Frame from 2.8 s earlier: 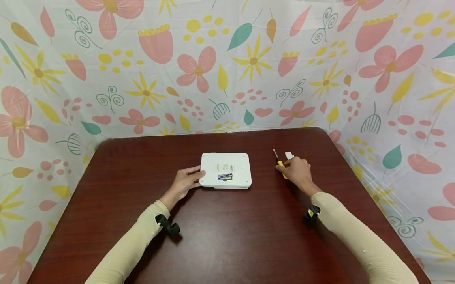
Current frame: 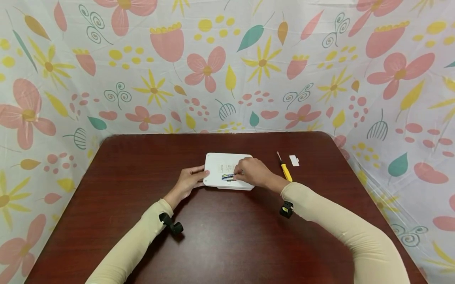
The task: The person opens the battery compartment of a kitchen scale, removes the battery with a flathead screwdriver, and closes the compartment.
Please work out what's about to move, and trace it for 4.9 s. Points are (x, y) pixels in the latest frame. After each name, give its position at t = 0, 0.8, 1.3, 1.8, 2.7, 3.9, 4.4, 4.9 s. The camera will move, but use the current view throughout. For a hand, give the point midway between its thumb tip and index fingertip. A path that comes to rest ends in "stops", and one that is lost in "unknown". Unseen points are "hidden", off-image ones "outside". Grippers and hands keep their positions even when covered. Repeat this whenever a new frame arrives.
small blue battery: (229, 176) (232, 171) (256, 156) (266, 158) (264, 161) hidden (263, 161) (263, 161)
right hand: (241, 177) (245, 172) (269, 158) (279, 159) (275, 163) (254, 166) (235, 178) (235, 181)

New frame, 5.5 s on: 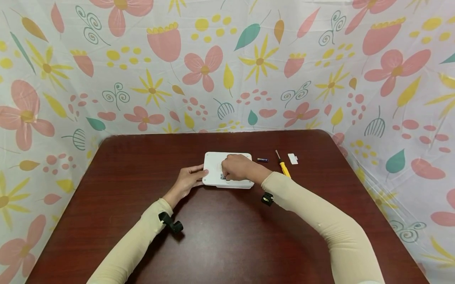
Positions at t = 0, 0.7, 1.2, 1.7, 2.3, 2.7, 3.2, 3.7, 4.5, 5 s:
small blue battery: (225, 177) (225, 177) (230, 172) (254, 160) (264, 164) stops
right hand: (237, 176) (239, 174) (239, 174) (261, 163) (272, 166) (269, 167) (271, 164) (291, 146) (304, 158) (305, 160)

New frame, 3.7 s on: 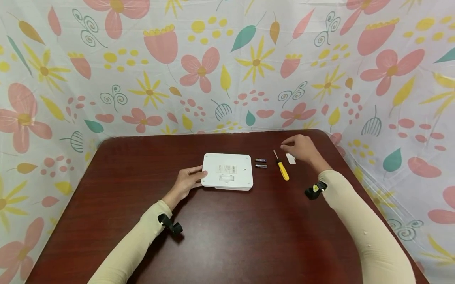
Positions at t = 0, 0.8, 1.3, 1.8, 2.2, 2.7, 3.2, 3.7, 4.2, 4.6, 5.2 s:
white battery cover: (291, 159) (291, 159) (291, 158) (294, 156) (293, 155) (283, 155) (261, 161) (243, 174) (226, 178) stops
right hand: (288, 146) (301, 158) (303, 160) (307, 155) (305, 152) (294, 151) (271, 158) (243, 174) (234, 180) stops

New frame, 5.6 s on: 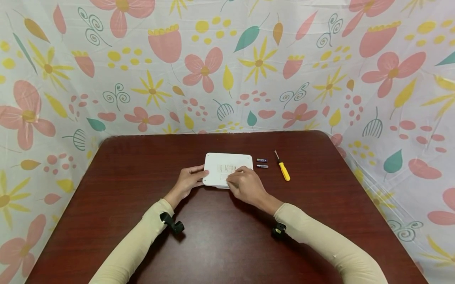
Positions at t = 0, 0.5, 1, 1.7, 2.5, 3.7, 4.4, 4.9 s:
white kitchen scale: (228, 171) (228, 171) (228, 171) (229, 171) (229, 171) (230, 163) stops
white battery cover: (227, 178) (228, 178) (228, 178) (228, 178) (228, 178) (229, 172) stops
right hand: (234, 182) (237, 181) (262, 165) (257, 175) (257, 175) (260, 170) stops

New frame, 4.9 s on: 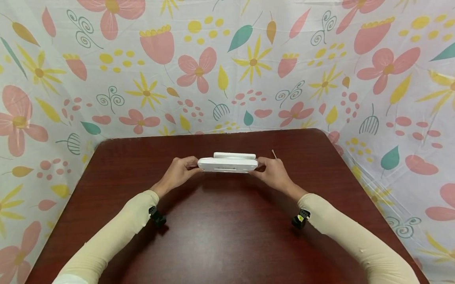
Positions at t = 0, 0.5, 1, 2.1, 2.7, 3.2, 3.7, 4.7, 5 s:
white kitchen scale: (228, 163) (229, 171) (227, 179) (226, 182) stops
right hand: (259, 170) (264, 171) (260, 173) (259, 176) (260, 179) (262, 178) (263, 195) (256, 202) (258, 201)

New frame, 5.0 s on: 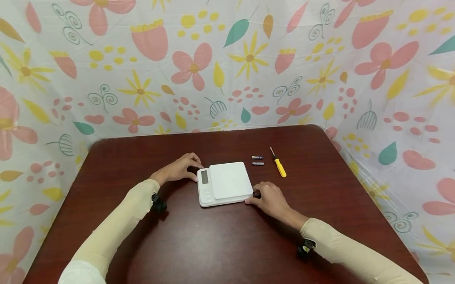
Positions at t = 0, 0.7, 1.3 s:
left hand: (209, 175) (207, 188) (207, 201)
right hand: (256, 199) (258, 175) (247, 169)

